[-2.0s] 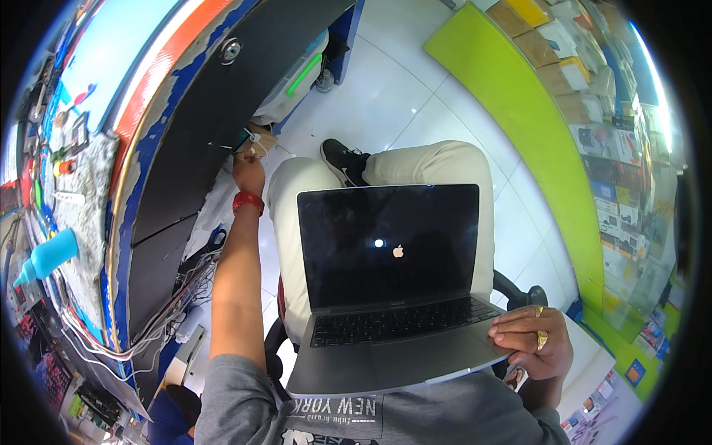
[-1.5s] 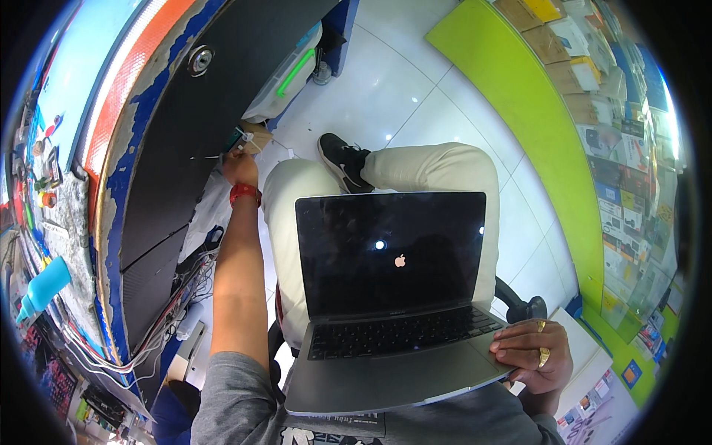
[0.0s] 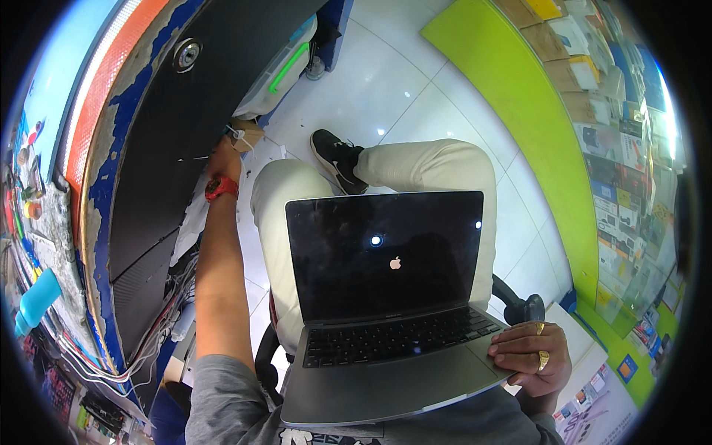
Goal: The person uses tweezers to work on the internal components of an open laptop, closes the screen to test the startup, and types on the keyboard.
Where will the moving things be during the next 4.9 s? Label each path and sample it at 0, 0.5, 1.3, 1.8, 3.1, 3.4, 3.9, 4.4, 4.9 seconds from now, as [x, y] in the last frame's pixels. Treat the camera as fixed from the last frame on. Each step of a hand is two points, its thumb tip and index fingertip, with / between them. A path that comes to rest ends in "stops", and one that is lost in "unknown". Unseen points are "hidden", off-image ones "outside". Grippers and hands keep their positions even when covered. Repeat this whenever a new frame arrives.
space gray MacBook laptop: [389, 306] [388, 307] [386, 308] [387, 308] [384, 319] [388, 340] [380, 377] [368, 382] [368, 380]
left hand: [228, 145]/[227, 142] [224, 152]/[224, 138] [226, 148]/[224, 141] [225, 148]/[222, 138] [229, 185]/[227, 172] [209, 327]/[228, 308] [311, 442]/[311, 436] [308, 443]/[307, 434] [305, 442]/[304, 433]
right hand: [502, 392]/[497, 361] [499, 391]/[495, 361] [496, 394]/[493, 365] [494, 395]/[491, 366] [478, 400]/[479, 372] [472, 405]/[472, 376] [409, 345]/[391, 334] [404, 311]/[387, 300] [450, 268]/[460, 253]

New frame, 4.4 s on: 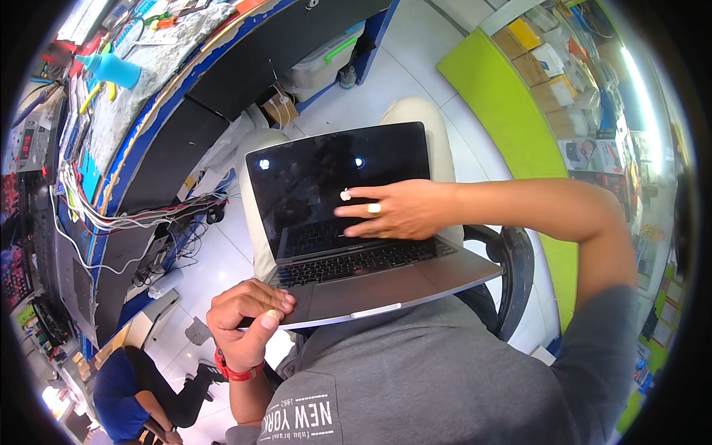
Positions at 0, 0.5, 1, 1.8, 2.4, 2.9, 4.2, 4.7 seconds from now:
left hand: [274, 313]/[273, 321] [270, 317]/[271, 319] [260, 318]/[260, 323] [267, 333]/[268, 325] [260, 330]/[265, 321] [258, 328]/[265, 319] stops
right hand: [393, 239]/[378, 234] [435, 196]/[443, 186] [412, 130]/[414, 137] [425, 109]/[427, 131] [425, 106]/[432, 130] [417, 118]/[432, 102] [408, 116]/[427, 101] [409, 116]/[428, 101]

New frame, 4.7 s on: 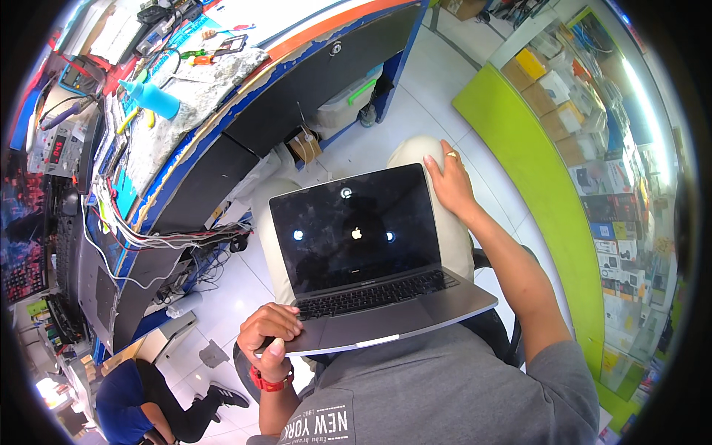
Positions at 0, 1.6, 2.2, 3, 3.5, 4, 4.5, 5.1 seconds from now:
right hand: [428, 157]/[445, 141] [426, 157]/[444, 141] [426, 155]/[443, 140] [425, 155]/[443, 141] [411, 269]/[402, 273] [390, 294]/[381, 295] [417, 283]/[411, 293] [343, 312]/[330, 306]

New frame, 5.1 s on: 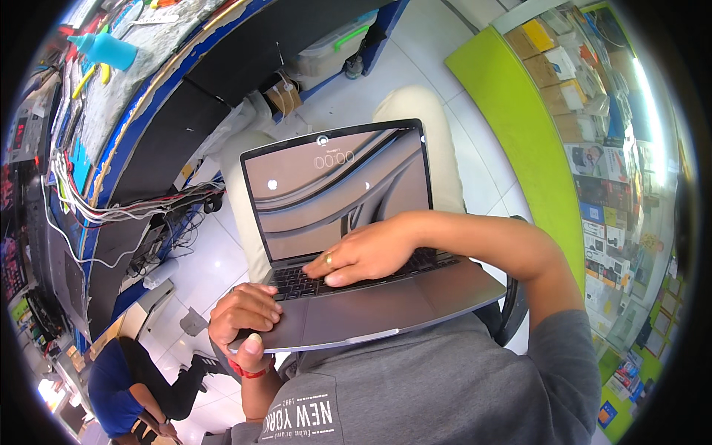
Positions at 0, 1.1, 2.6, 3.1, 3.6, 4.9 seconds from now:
space gray MacBook laptop: [355, 241] [355, 243] [355, 243] [355, 244] [355, 244] [342, 251]
right hand: [327, 284]/[311, 275] [443, 237]/[431, 240] [440, 235]/[429, 244] [439, 236]/[427, 245] [440, 237]/[427, 246] [438, 301]/[419, 267]

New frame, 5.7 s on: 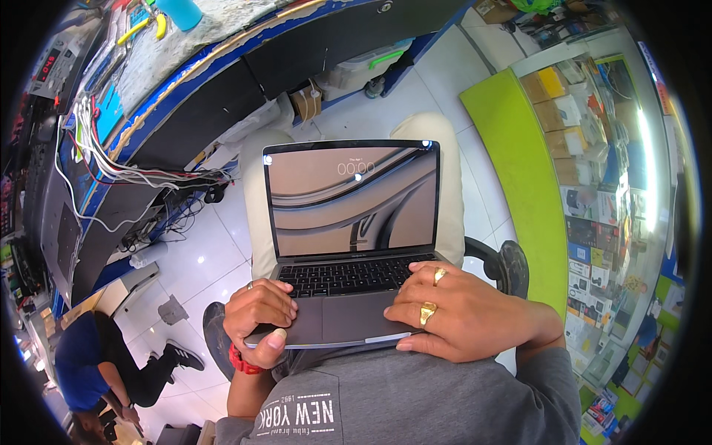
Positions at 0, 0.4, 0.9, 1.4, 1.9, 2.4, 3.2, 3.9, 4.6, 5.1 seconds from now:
space gray MacBook laptop: [355, 250] [357, 249] [359, 249] [350, 248] [348, 249] [355, 246] [365, 241] [364, 246] [360, 246] [339, 265]
left hand: [285, 333]/[286, 322] [283, 331]/[283, 321] [273, 324]/[271, 306] [277, 326]/[277, 306] [275, 333]/[275, 314] [273, 336]/[275, 318] [272, 339]/[274, 319] [271, 337]/[274, 318] [269, 348]/[271, 330] [273, 374]/[274, 354]
right hand: [401, 348]/[393, 314] [399, 346]/[392, 309] [385, 243]/[366, 229] [283, 188]/[263, 172] [395, 271]/[377, 239] [402, 344]/[385, 307] [404, 347]/[392, 314] [391, 272]/[375, 262] [425, 240]/[414, 243] [424, 250]/[414, 254]

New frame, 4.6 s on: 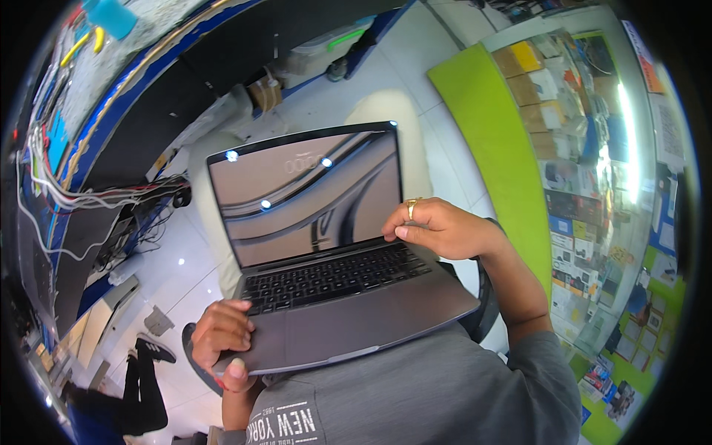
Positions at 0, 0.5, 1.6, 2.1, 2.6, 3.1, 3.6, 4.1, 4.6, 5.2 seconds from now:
space gray MacBook laptop: [326, 248] [306, 270] [217, 347] [215, 344] [221, 334] stops
left hand: [243, 368]/[244, 346] [253, 391]/[253, 367] [197, 395]/[217, 384] [183, 395]/[183, 372] [191, 381]/[190, 361] [191, 371]/[190, 360] [183, 362]/[185, 348] stops
right hand: [397, 233]/[387, 237] [398, 242]/[388, 246] [270, 213]/[260, 237] [157, 246]/[172, 258] [268, 342]/[241, 349] [260, 342]/[228, 342] [250, 330]/[222, 330] [245, 330]/[220, 329] [241, 318]/[216, 319] [241, 329]/[221, 330]

